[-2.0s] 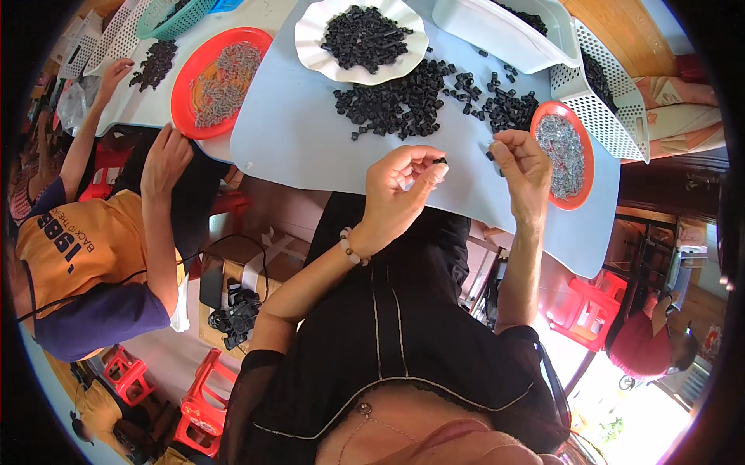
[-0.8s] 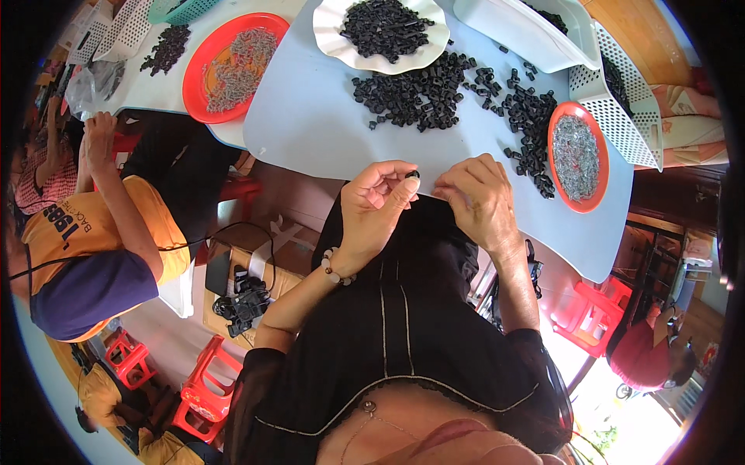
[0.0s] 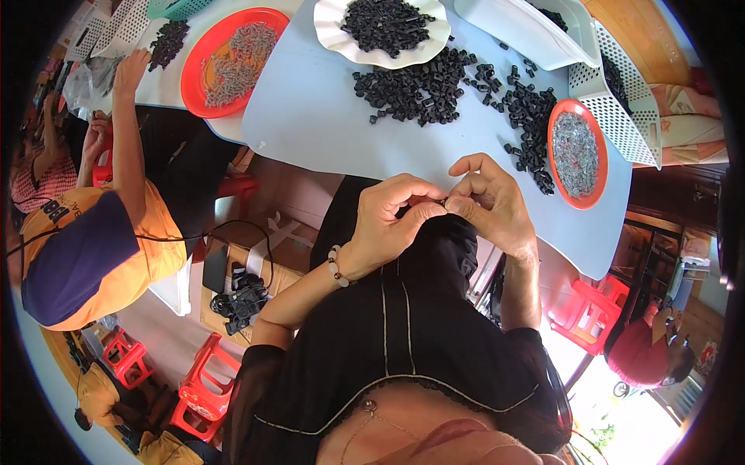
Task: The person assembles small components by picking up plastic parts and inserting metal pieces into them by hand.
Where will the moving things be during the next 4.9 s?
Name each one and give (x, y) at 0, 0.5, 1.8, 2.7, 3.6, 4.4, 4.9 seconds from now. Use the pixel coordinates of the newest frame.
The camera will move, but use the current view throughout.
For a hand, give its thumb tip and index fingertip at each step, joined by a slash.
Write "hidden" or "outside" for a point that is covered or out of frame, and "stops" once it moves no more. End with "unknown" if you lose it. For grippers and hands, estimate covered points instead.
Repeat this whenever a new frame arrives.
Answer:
small black plastic housing: (442, 201) (442, 192) (438, 187) (459, 203) (453, 201) (453, 218) (449, 216)
small black plastic insert: hidden hidden hidden (469, 205) (466, 203) (460, 217) (452, 217)
left hand: (436, 208)/(436, 194) (444, 200)/(446, 186) (438, 193)/(441, 180) (453, 212)/(455, 195) (446, 211)/(445, 195) (445, 215)/(452, 209) (434, 212)/(446, 208)
right hand: (449, 198)/(452, 181) (456, 172)/(460, 165) (502, 107)/(506, 104) (475, 209)/(473, 200) (476, 207)/(471, 200) (467, 222)/(465, 216) (457, 218)/(457, 216)

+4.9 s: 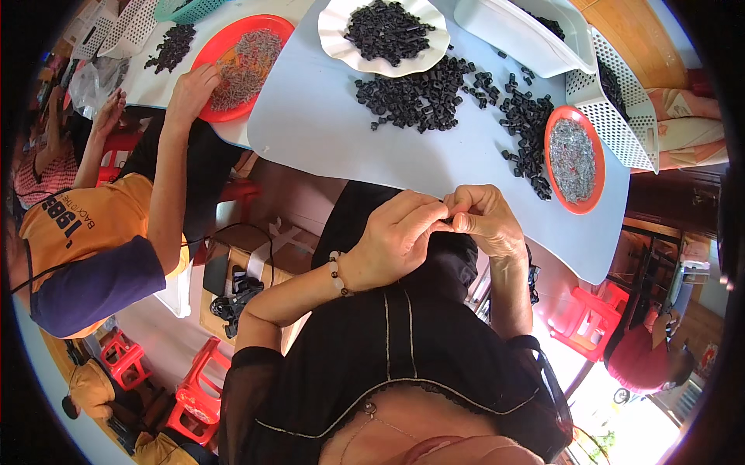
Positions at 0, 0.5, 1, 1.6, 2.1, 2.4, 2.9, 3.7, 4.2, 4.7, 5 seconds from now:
small black plastic housing: (447, 220) (445, 199) (451, 204) (449, 204) (450, 210) (452, 225) (448, 225) (460, 218) (459, 206) (462, 205) (478, 192)
small black plastic insert: (451, 221) (451, 199) (458, 204) (462, 200) (457, 210) (457, 225) hidden hidden hidden hidden hidden
left hand: (433, 216)/(444, 212) (441, 205)/(438, 194) (449, 210)/(447, 200) (443, 208)/(442, 198) (443, 215)/(442, 205) (444, 224)/(447, 218) (443, 224)/(448, 219) (456, 220)/(457, 208) (456, 211)/(457, 200) (462, 211)/(467, 187) (453, 184)/(449, 177)
right hand: (455, 222)/(455, 220) (454, 199)/(458, 194) (456, 211)/(461, 197) (468, 201)/(466, 196) (461, 212)/(462, 209) (460, 227)/(462, 225) (452, 227)/(456, 224) (474, 212)/(447, 205) (487, 198)/(454, 198) (476, 200)/(466, 203) (487, 189)/(488, 190)

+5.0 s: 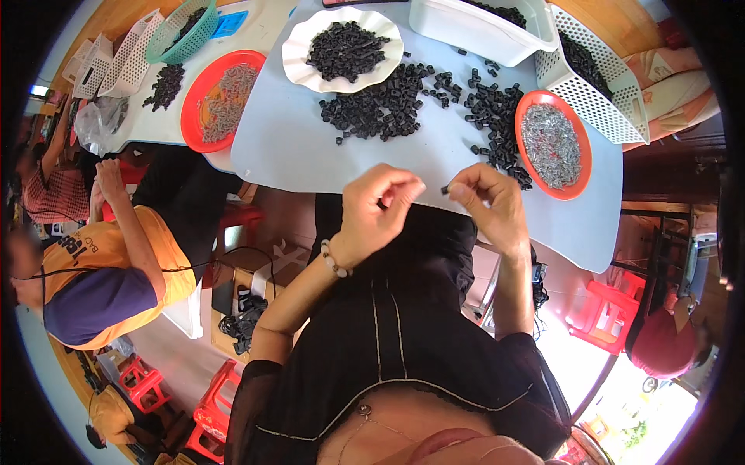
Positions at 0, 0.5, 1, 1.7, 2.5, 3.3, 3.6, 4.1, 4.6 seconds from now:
small black plastic housing: (446, 189) (606, 33) hidden hidden hidden hidden hidden hidden hidden
small black plastic housing: hidden hidden hidden (443, 77) (410, 181) (409, 183) (415, 181) (443, 183) hidden
small metal spring: hidden hidden hidden hidden hidden hidden (553, 129) (498, 158) (463, 165)
left hand: (417, 185)/(412, 179) (409, 168)/(402, 170) (412, 171)/(405, 173) (416, 176)/(409, 177) (407, 183)/(414, 173) (411, 190)/(415, 176) (416, 187)/(421, 174) (439, 188)/(445, 176) (457, 170)/(460, 175)
right hand: (454, 185)/(456, 186) (611, 36)/(613, 40) (497, 90)/(497, 86) (455, 83)/(457, 76) (489, 155)/(490, 141) (551, 138)/(553, 137) (555, 133)/(555, 124) (502, 155)/(503, 139) (469, 168)/(474, 148)

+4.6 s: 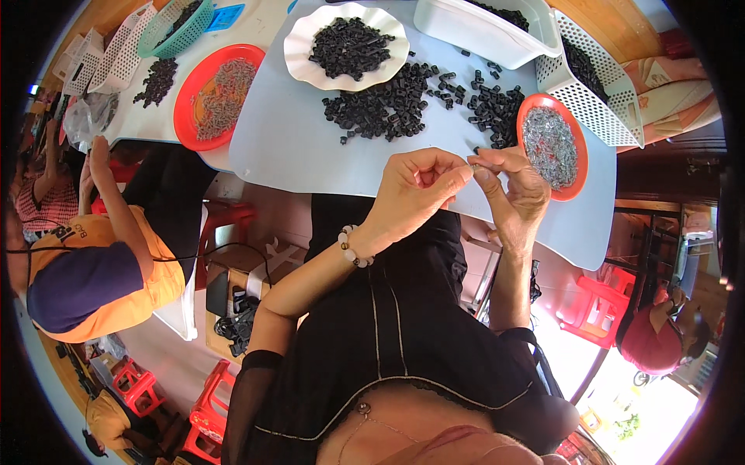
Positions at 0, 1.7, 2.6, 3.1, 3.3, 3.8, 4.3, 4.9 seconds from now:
small black plastic housing: hidden hidden (441, 186) (432, 188) (429, 189) (423, 193) (419, 198) (404, 187)
small metal spring: (471, 167) (451, 169) (448, 172) (439, 183) (432, 186) hidden hidden hidden
left hand: (467, 173)/(469, 177) (447, 173)/(442, 171) (442, 171)/(446, 191) (427, 162)/(444, 171) (423, 164)/(443, 170) (419, 169)/(437, 168) (413, 194)/(427, 195) (400, 188)/(410, 184)
right hand: (477, 171)/(483, 151) (459, 167)/(462, 168) (456, 174)/(455, 166) (446, 187)/(451, 180) (440, 191)/(441, 182) (435, 199)/(432, 188) (428, 200)/(424, 186) (428, 134)/(432, 121)

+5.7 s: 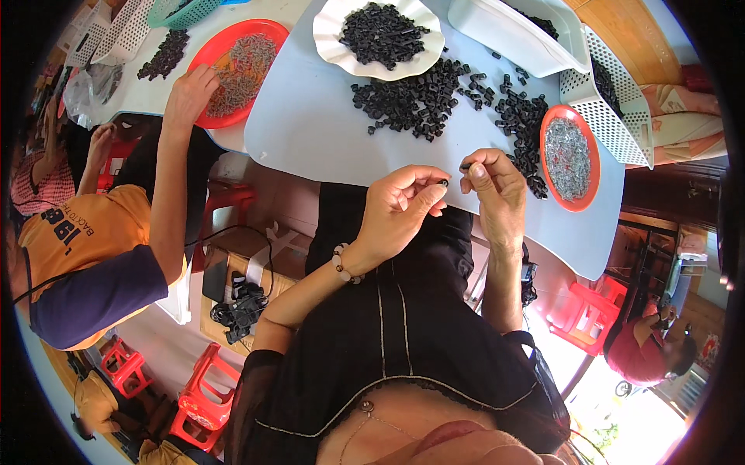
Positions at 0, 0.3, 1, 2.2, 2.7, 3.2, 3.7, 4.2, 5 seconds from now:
small black plastic housing: (443, 183) (445, 188) (448, 197) (450, 213) (448, 220) (449, 206) (452, 209) (456, 210) (470, 221)
small black plastic insert: (466, 167) (460, 182) (456, 198) (456, 214) (451, 220) (454, 206) (459, 211) (474, 208) (477, 223)
left hand: (442, 190)/(448, 178) (445, 195)/(448, 181) (441, 200)/(441, 191) (439, 214)/(443, 209) (436, 218)/(443, 212) (441, 209)/(441, 202) (448, 215)/(448, 207) (452, 215)/(451, 206) (463, 224)/(462, 215)
right hand: (469, 166)/(466, 163) (468, 177)/(461, 175) (464, 194)/(459, 192) (459, 209)/(462, 214) (454, 216)/(456, 220) (460, 202)/(461, 198) (458, 219)/(463, 204) (477, 204)/(477, 199) (484, 223)/(480, 224)

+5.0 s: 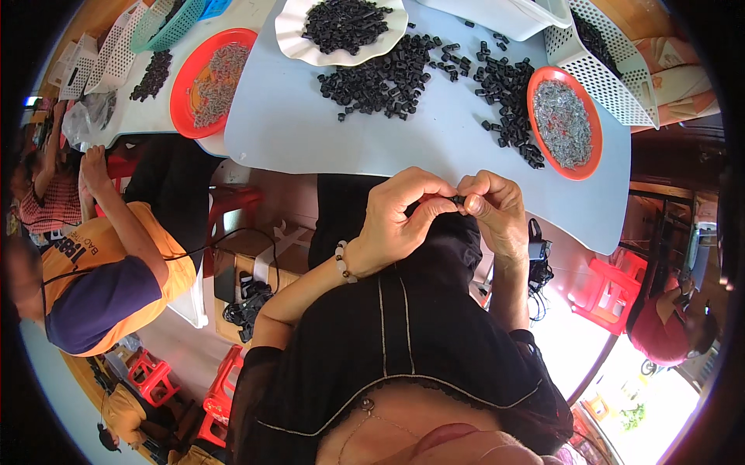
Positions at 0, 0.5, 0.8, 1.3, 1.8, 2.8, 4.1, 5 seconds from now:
small black plastic housing: (455, 199) (452, 210) (450, 205) (407, 138) (329, 121) (342, 105) (349, 116) (354, 118)
left hand: (447, 202)/(445, 193) (443, 204)/(448, 200) (444, 203)/(448, 197) (412, 148)/(410, 142) (326, 128)/(323, 117) (341, 110)/(342, 107) (345, 123)/(346, 116) (350, 125)/(351, 116)
right hand: (468, 199)/(467, 201) (458, 208)/(461, 212) (457, 205)/(456, 210) (453, 148)/(456, 140) (373, 130)/(343, 120) (400, 108)/(406, 97) (442, 102)/(442, 92) (433, 90)/(431, 92)

